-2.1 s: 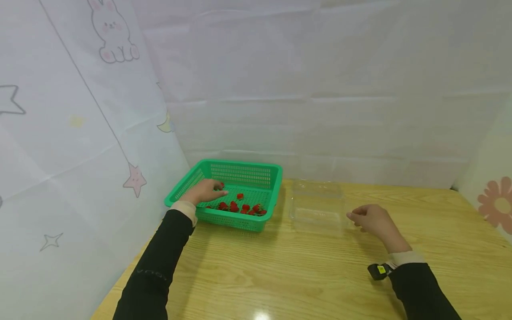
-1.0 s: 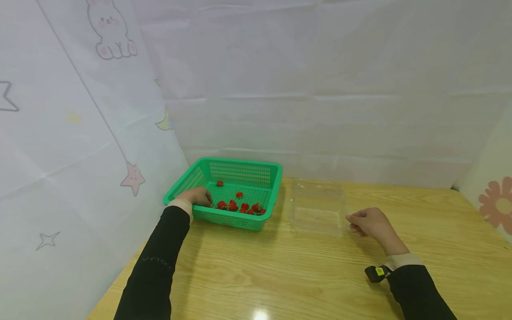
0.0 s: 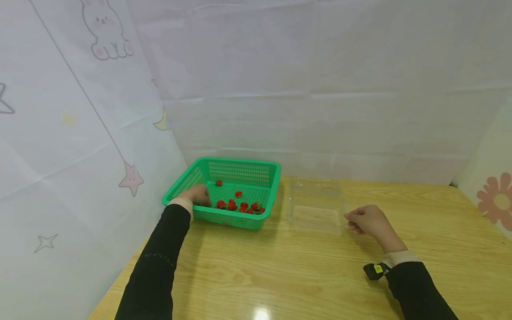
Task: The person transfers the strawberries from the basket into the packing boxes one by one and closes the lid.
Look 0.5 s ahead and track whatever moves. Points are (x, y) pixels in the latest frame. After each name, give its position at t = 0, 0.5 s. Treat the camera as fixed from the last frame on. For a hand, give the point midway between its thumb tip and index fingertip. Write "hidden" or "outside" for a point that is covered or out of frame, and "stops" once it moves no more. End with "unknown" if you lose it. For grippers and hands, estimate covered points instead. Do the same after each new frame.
left hand: (210, 204) (222, 191)

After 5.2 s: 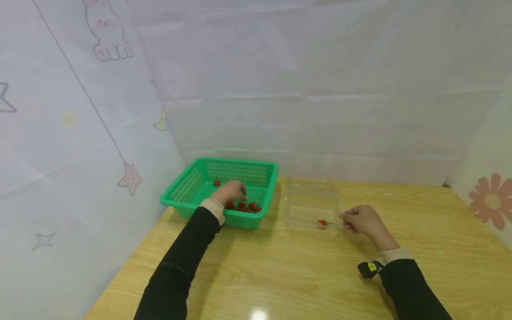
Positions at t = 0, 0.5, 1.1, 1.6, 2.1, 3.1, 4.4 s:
small red strawberry with thin stem: (242, 206) hidden hidden (244, 206) (250, 191) (310, 205) (313, 219)
left hand: (252, 199) (250, 205) (249, 208) (247, 209) (258, 195) (317, 208) (319, 222)

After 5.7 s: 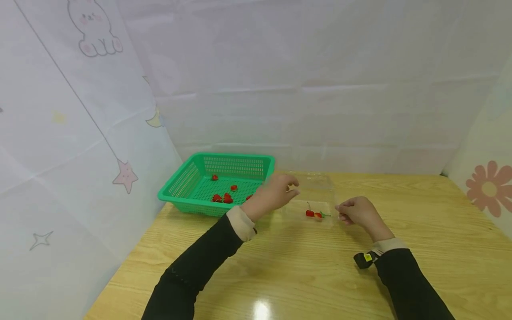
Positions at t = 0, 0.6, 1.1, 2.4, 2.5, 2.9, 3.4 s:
left hand: (305, 191) (257, 187) (243, 198) (242, 206) (242, 206) (241, 203) (251, 193)

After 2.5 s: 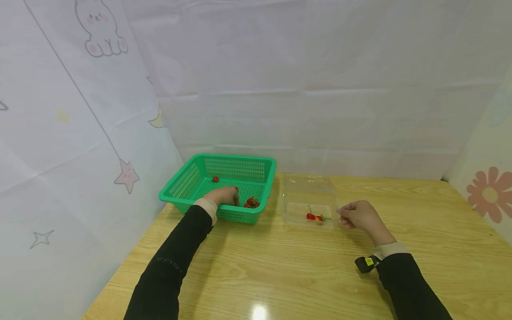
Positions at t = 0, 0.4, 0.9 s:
left hand: (243, 208) (242, 205) (252, 195)

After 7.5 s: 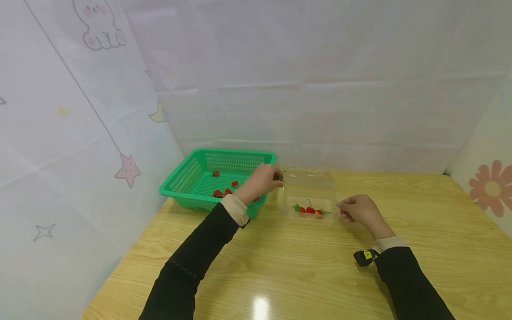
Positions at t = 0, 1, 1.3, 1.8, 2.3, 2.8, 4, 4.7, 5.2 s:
red strawberry with long stem: (280, 178) (314, 197) (316, 203) (316, 206) stops
left hand: (288, 186) (323, 206) (324, 208) (325, 210) (326, 208) (323, 198) (258, 187) (263, 196) (261, 198)

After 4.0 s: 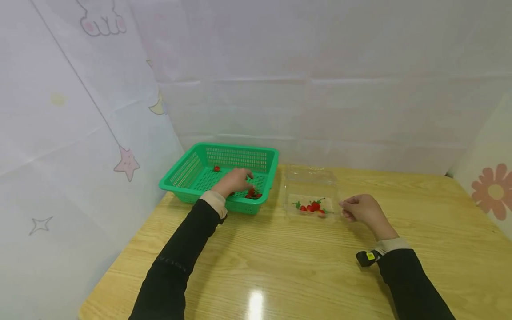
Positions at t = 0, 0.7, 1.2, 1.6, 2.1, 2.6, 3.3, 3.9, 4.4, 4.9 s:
red strawberry with green cap: (251, 192) (254, 191) (253, 190) (253, 190) (252, 183) (251, 170) (301, 181) (310, 196) (306, 202) (307, 203)
left hand: (260, 184) (265, 194) (263, 195) (261, 197) (260, 188) (264, 175) (313, 187) (317, 198) stops

